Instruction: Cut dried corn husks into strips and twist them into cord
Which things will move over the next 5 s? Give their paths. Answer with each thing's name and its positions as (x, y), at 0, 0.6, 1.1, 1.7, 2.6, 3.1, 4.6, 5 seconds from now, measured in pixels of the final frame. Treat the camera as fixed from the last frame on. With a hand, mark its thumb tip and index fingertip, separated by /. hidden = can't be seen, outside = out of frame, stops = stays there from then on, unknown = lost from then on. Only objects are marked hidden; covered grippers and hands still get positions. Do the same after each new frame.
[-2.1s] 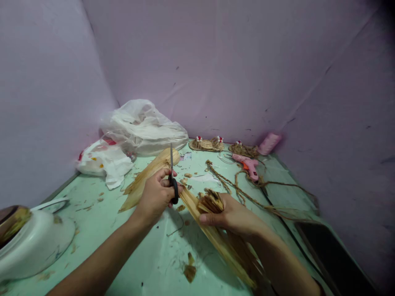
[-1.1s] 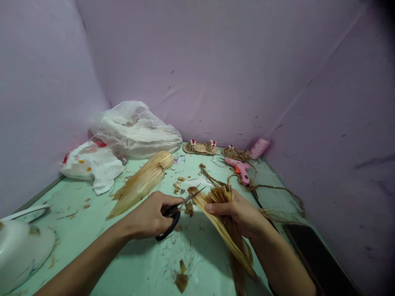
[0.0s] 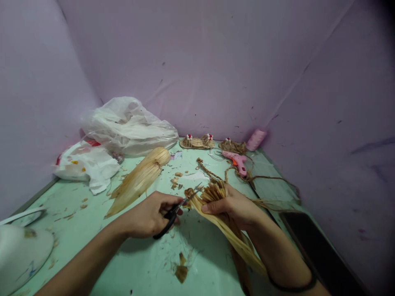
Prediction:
black-handled scissors: (177, 209) (175, 212) (128, 165) (139, 171) (181, 194) (168, 181) (22, 136) (163, 179)
bunch of corn husk strips: (228, 224) (229, 225) (224, 226) (215, 225) (196, 220) (202, 229) (232, 232) (213, 242)
wide dried corn husk: (141, 178) (141, 178) (141, 178) (148, 170) (142, 169) stops
left hand: (180, 226)/(188, 218) (179, 229)/(188, 219) (134, 176)/(133, 171) (135, 177)/(137, 169) (184, 210)/(186, 195) (179, 200)/(171, 180) (130, 167)/(125, 156) (177, 191)/(166, 175)
right hand: (204, 212)/(202, 200) (204, 214)/(202, 203) (201, 205)/(198, 198) (191, 201)/(196, 199) (193, 187)/(191, 189) (183, 199)/(186, 197) (198, 206)/(203, 208) (183, 213)/(182, 205)

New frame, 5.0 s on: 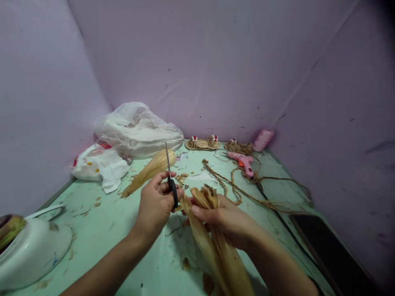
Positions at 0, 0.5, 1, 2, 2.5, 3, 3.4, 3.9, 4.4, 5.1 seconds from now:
black-handled scissors: (170, 178) (172, 181) (181, 197) (179, 186) (139, 167) (140, 167) (127, 173) (169, 178) (159, 180) (124, 154)
bunch of corn husk strips: (219, 238) (224, 222) (221, 221) (215, 223) (215, 223) (218, 220) (221, 219) (233, 214) (228, 216) (229, 216)
wide dried corn husk: (150, 171) (150, 171) (150, 171) (150, 171) (154, 165) (156, 161) (174, 191) (174, 194) (123, 187) (130, 184)
left hand: (184, 190)/(173, 175) (182, 195)/(179, 182) (188, 212)/(196, 204) (192, 202)/(185, 188) (138, 171)/(138, 163) (144, 172)/(145, 166) (131, 180)/(129, 181) (167, 182)/(164, 177) (157, 183)/(154, 181) (121, 162)/(122, 154)
right hand: (190, 210)/(189, 203) (204, 185)/(209, 187) (201, 189)/(205, 194) (196, 190)/(198, 191) (191, 198)/(201, 199) (195, 195)/(206, 198) (198, 192)/(210, 195) (212, 182)/(223, 185) (208, 184)/(218, 189) (206, 186)/(219, 190)

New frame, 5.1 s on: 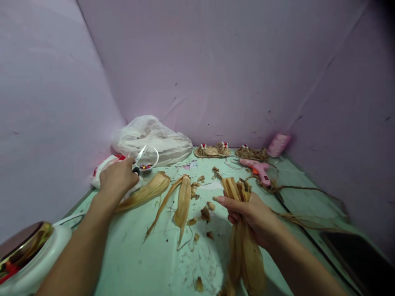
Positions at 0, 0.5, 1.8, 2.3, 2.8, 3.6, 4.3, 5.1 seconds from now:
black-handled scissors: (136, 164) (122, 155) (185, 186) (202, 199) (187, 205) (188, 191) (169, 177) (182, 187)
bunch of corn husk strips: (243, 232) (241, 231) (227, 239) (225, 235) (231, 230) (224, 243) (230, 242) (228, 249)
narrow corn husk piece: (184, 204) (184, 204) (190, 214) (209, 235) (218, 231) hidden hidden hidden
short corn husk strip: hidden hidden hidden hidden (205, 215) (194, 226) (179, 216) (163, 193)
left hand: (134, 172)/(134, 164) (134, 159)/(126, 160) (195, 197)/(190, 186) (220, 219)/(211, 201) (200, 225)/(198, 210) (204, 206)/(195, 189) (173, 186)/(171, 176) (191, 208)/(186, 186)
right hand: (217, 198)/(231, 202) (215, 199)/(229, 202) (204, 202)/(205, 199) (212, 197)/(211, 194) (225, 196)/(219, 189) (206, 211)/(201, 206) (210, 211)/(210, 201) (205, 219)/(195, 214)

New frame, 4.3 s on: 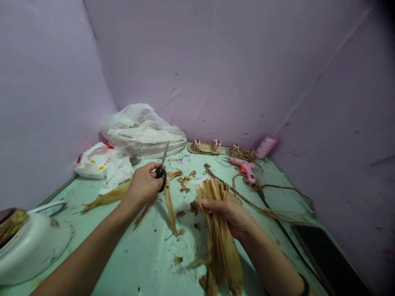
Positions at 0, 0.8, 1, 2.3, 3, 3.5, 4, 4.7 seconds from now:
black-handled scissors: (162, 169) (176, 179) (171, 175) hidden (186, 198) (185, 198) (175, 187) (163, 173)
bunch of corn husk strips: (218, 232) (216, 237) (216, 234) (237, 221) (231, 221) (230, 222) (228, 222) (214, 229)
short corn husk strip: (170, 207) (155, 184) (155, 184) (155, 184) (155, 184) (155, 184) (155, 184) (173, 226)
left hand: (166, 178)/(164, 168) (184, 199)/(180, 178) (187, 186)/(178, 175) unknown
right hand: (202, 203)/(201, 194) (197, 210)/(186, 206) (194, 203)/(198, 198) (217, 183)/(223, 188) (209, 191)/(218, 192) (207, 194)/(216, 194) (215, 190)/(219, 187) (192, 203)/(192, 201)

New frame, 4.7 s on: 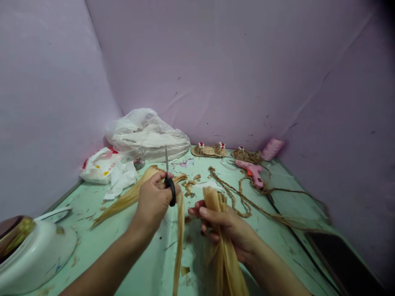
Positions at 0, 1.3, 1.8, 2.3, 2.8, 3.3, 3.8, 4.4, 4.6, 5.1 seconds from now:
black-handled scissors: (169, 178) (189, 207) (156, 171) (170, 180) (196, 204) (188, 208) (187, 207) (190, 209) stops
bunch of corn husk strips: (223, 238) (242, 232) (245, 234) (232, 232) (225, 235) (230, 235) (228, 232) (232, 233) stops
thin corn husk strip: (179, 178) (179, 178) (179, 178) (172, 208) (235, 234) (246, 238) (242, 242) (245, 247) (246, 247) (243, 250)
short corn husk strip: (180, 234) (215, 192) hidden hidden hidden hidden hidden hidden hidden hidden
left hand: (181, 185)/(172, 177) (197, 223)/(201, 208) (161, 182)/(161, 176) (180, 190)/(174, 179) (208, 217)/(199, 206) (192, 225)/(197, 217) (195, 224)/(200, 219) (194, 225)/(201, 216) (193, 226)/(200, 214) (190, 226)/(200, 215)
right hand: (199, 210)/(199, 207) (219, 204)/(224, 199) (227, 199)/(232, 201) (214, 194)/(215, 194) (212, 195)/(212, 198) (211, 196)/(214, 197) (208, 200)/(213, 200) (210, 201)/(218, 203) (213, 199)/(222, 201) (210, 202)/(218, 204)

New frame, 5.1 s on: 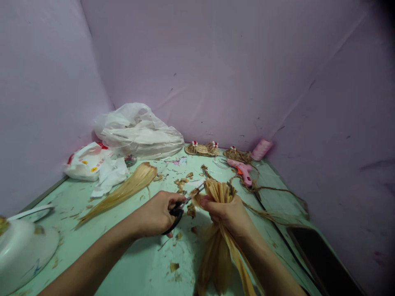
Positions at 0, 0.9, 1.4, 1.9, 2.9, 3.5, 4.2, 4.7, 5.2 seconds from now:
black-handled scissors: (181, 206) (179, 207) (131, 170) (139, 168) (160, 173) (175, 190) (171, 185) (178, 194) (191, 206)
bunch of corn husk strips: (220, 230) (220, 233) (218, 231) (224, 225) (215, 228) (212, 230) (223, 225) (215, 228) (234, 229)
wide dried corn husk: (125, 189) (125, 189) (133, 184) (126, 198) (193, 217) (190, 220) (200, 215) (181, 227) (181, 227)
left hand: (181, 223)/(191, 212) (181, 225)/(190, 212) (129, 177)/(131, 171) (140, 175)/(142, 166) (178, 187)/(168, 175) (191, 204)/(183, 188) (186, 201)/(179, 184) (196, 200)/(186, 190) (192, 218)/(200, 205)
right hand: (201, 200)/(208, 202) (199, 202)/(204, 200) (200, 204)/(207, 200) (205, 197)/(212, 200) (199, 199)/(200, 193) (196, 206)/(194, 195) (204, 196)/(207, 186) (201, 200)/(199, 195) (221, 183)/(222, 196)

